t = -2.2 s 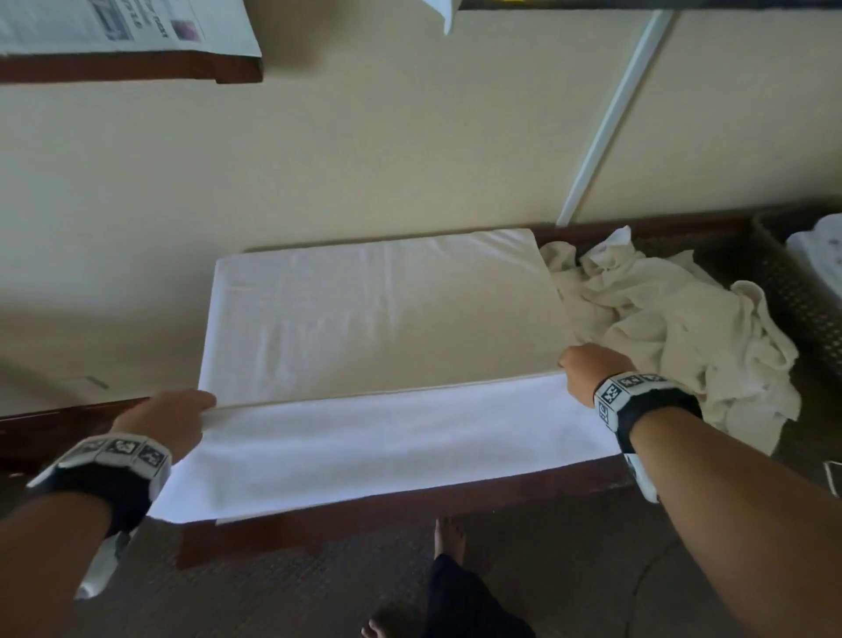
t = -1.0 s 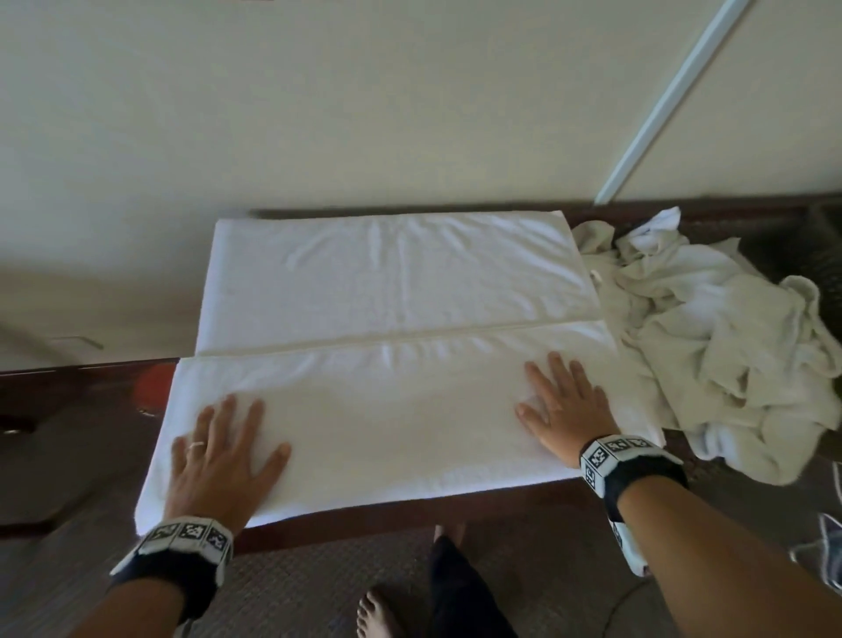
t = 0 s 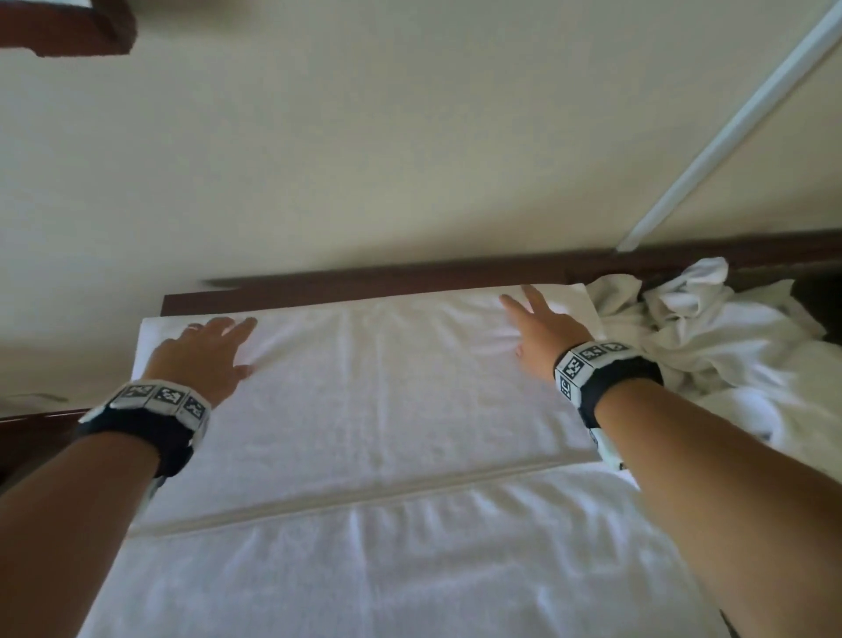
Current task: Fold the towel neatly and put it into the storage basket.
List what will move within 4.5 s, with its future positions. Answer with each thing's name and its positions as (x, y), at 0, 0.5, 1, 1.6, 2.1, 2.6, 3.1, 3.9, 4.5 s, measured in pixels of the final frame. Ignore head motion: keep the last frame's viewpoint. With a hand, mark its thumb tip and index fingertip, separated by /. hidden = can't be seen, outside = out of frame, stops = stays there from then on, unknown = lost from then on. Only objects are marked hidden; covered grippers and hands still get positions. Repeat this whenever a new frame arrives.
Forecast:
white hotel towel with gold lettering: (368, 474) (376, 483) outside (372, 618) (358, 605) (379, 558) (584, 419) (526, 463) (517, 475)
left hand: (250, 359)/(250, 311) (224, 369)/(214, 356) outside/(94, 636) outside outside outside/(363, 611) (467, 536)/(445, 488) (411, 560)/(422, 496) (379, 570)/(406, 546)
right hand: (526, 347)/(505, 301) (541, 326)/(541, 305) (645, 534)/(653, 506) outside/(624, 613) outside/(645, 628) (634, 557)/(673, 506) (814, 284)/(835, 253) (551, 585)/(557, 548) outside/(553, 637)

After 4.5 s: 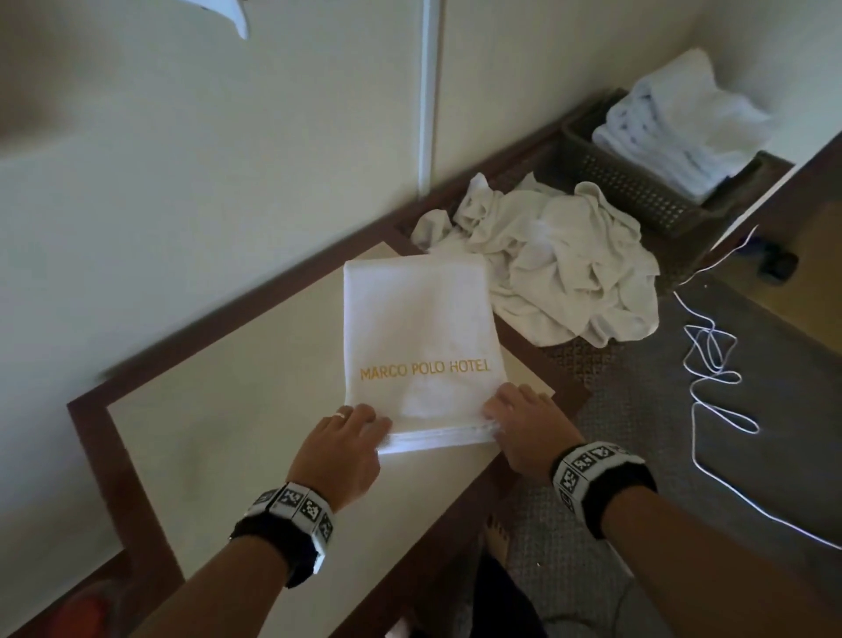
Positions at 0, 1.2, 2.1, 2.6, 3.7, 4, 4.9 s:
white hotel towel with gold lettering: (421, 345) (654, 225) outside outside (752, 79) (736, 86) (758, 76)
left hand: (372, 464)/(380, 437) (590, 258)/(551, 245) outside (816, 5)/(775, 9) (693, 91)/(656, 69) (677, 108)/(643, 87) (739, 149)/(706, 133)
right hand: (503, 439)/(494, 421) (646, 262)/(673, 254) outside (823, 1)/outside (711, 84)/(689, 58) (699, 98)/(676, 75) (734, 124)/(721, 100)

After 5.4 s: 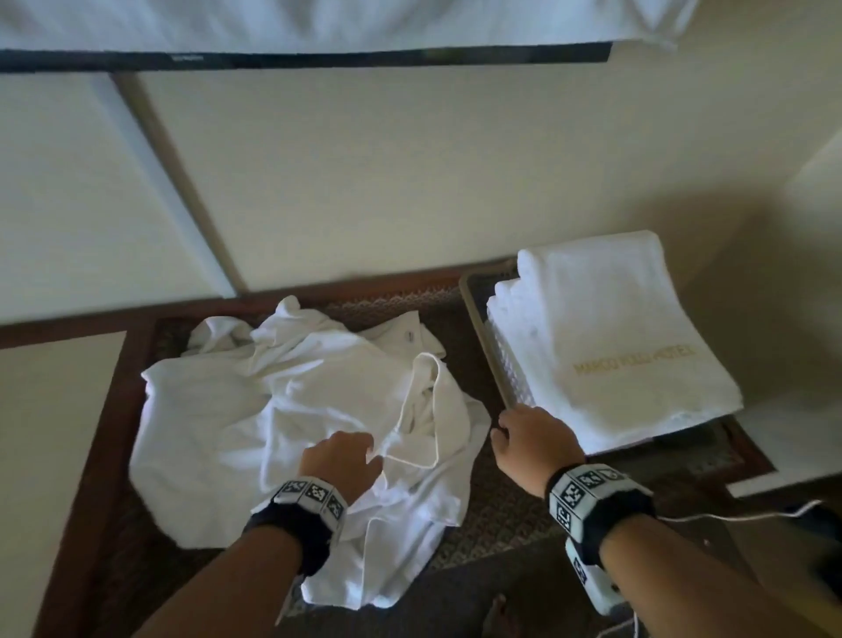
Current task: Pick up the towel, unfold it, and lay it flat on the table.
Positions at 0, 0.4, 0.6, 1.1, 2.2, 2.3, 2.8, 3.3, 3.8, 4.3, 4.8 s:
white hotel towel with gold lettering: (355, 414) (355, 414) (373, 404) (386, 405) outside outside outside hidden hidden hidden hidden
left hand: (381, 454)/(371, 451) (392, 422)/(382, 423) (409, 410)/(396, 410) (354, 339)/(353, 340) unknown
right hand: (493, 428)/(502, 436) (436, 447)/(457, 469) (423, 447)/(444, 468) (468, 413)/(478, 416) unknown

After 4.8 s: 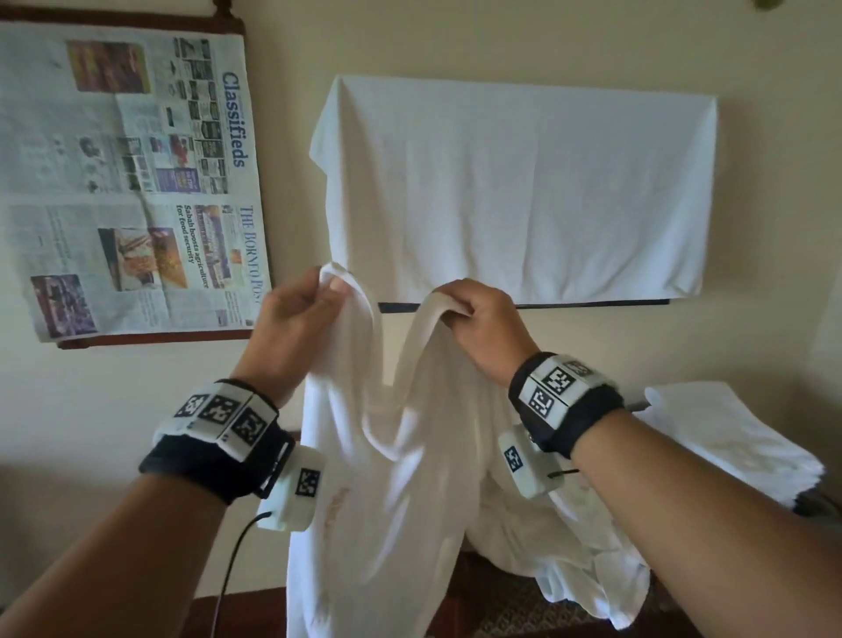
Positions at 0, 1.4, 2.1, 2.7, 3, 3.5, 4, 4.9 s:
white hotel towel with gold lettering: (401, 487) (393, 489) (226, 594) outside outside outside (381, 590) (263, 601)
left hand: (343, 278)/(351, 302) (372, 303)/(389, 329) (190, 364)/(191, 398) (211, 389)/(204, 435) (180, 429)/(169, 469) (290, 420)/(297, 454) (360, 389)/(346, 430) (218, 363)/(230, 369)
right hand: (444, 314)/(430, 304) (400, 318)/(405, 334) (378, 431)/(364, 439) (285, 528)/(304, 521) (343, 565)/(371, 581) (322, 425)/(342, 445) (420, 579)/(425, 562) (375, 307)/(353, 313)

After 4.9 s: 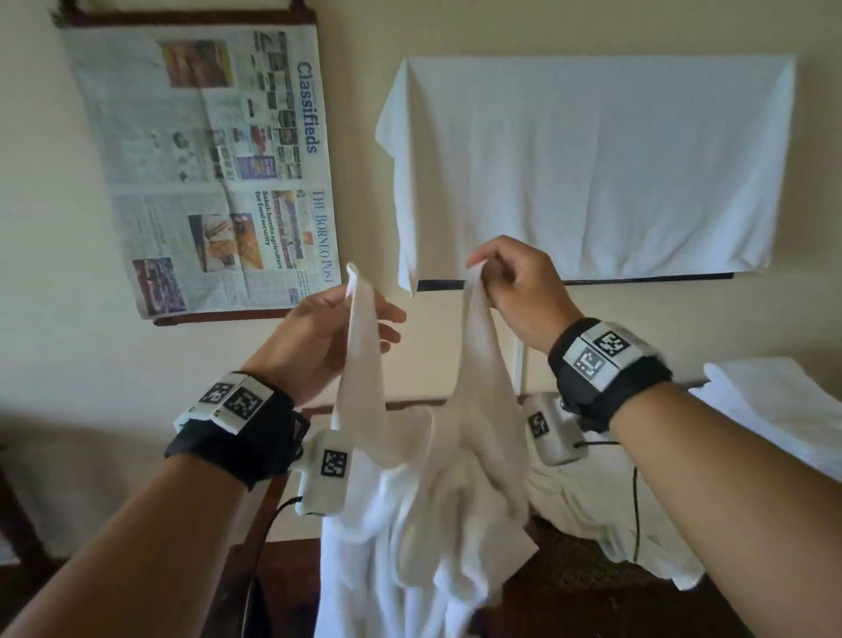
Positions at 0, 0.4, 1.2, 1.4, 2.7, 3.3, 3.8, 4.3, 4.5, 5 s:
white hotel towel with gold lettering: (421, 506) (365, 383) (396, 363) (420, 369) (452, 469) (442, 511) (387, 488) (359, 518) (342, 527) (422, 425)
left hand: (367, 314)/(386, 317) (329, 181)/(351, 207) (377, 191)/(378, 221) (421, 215)/(412, 250) (416, 268)/(392, 291) (440, 339)/(434, 363) (353, 336)/(362, 344) (326, 319)/(338, 323) (388, 363)/(377, 380) (409, 296)/(415, 313)
right hand: (492, 267)/(473, 273) (368, 185)/(369, 177) (387, 192)/(397, 196) (411, 199)/(419, 201) (594, 495)/(583, 491) (453, 381)/(454, 392) (450, 510)/(472, 530) (570, 589)/(577, 601) (477, 454)/(470, 443) (441, 276)/(434, 273)

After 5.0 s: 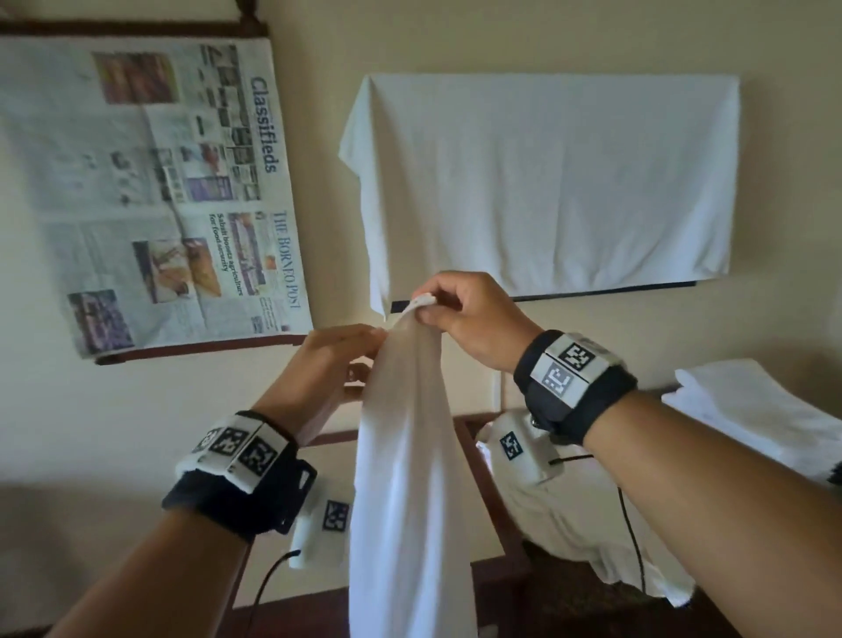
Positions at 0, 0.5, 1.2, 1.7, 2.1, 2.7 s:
white hotel towel with gold lettering: (410, 487) (553, 407) (540, 510) (433, 570) (390, 508) (418, 602)
left hand: (388, 338)/(395, 357) (528, 344)/(521, 358) (481, 383)/(459, 416) (368, 435)/(355, 457) (271, 528)/(271, 539) (206, 616)/(215, 606)
right hand: (422, 312)/(414, 309) (526, 202)/(515, 204) (556, 327)/(551, 322) (423, 401)/(433, 403) (407, 350)/(414, 352) (503, 405)/(505, 404)

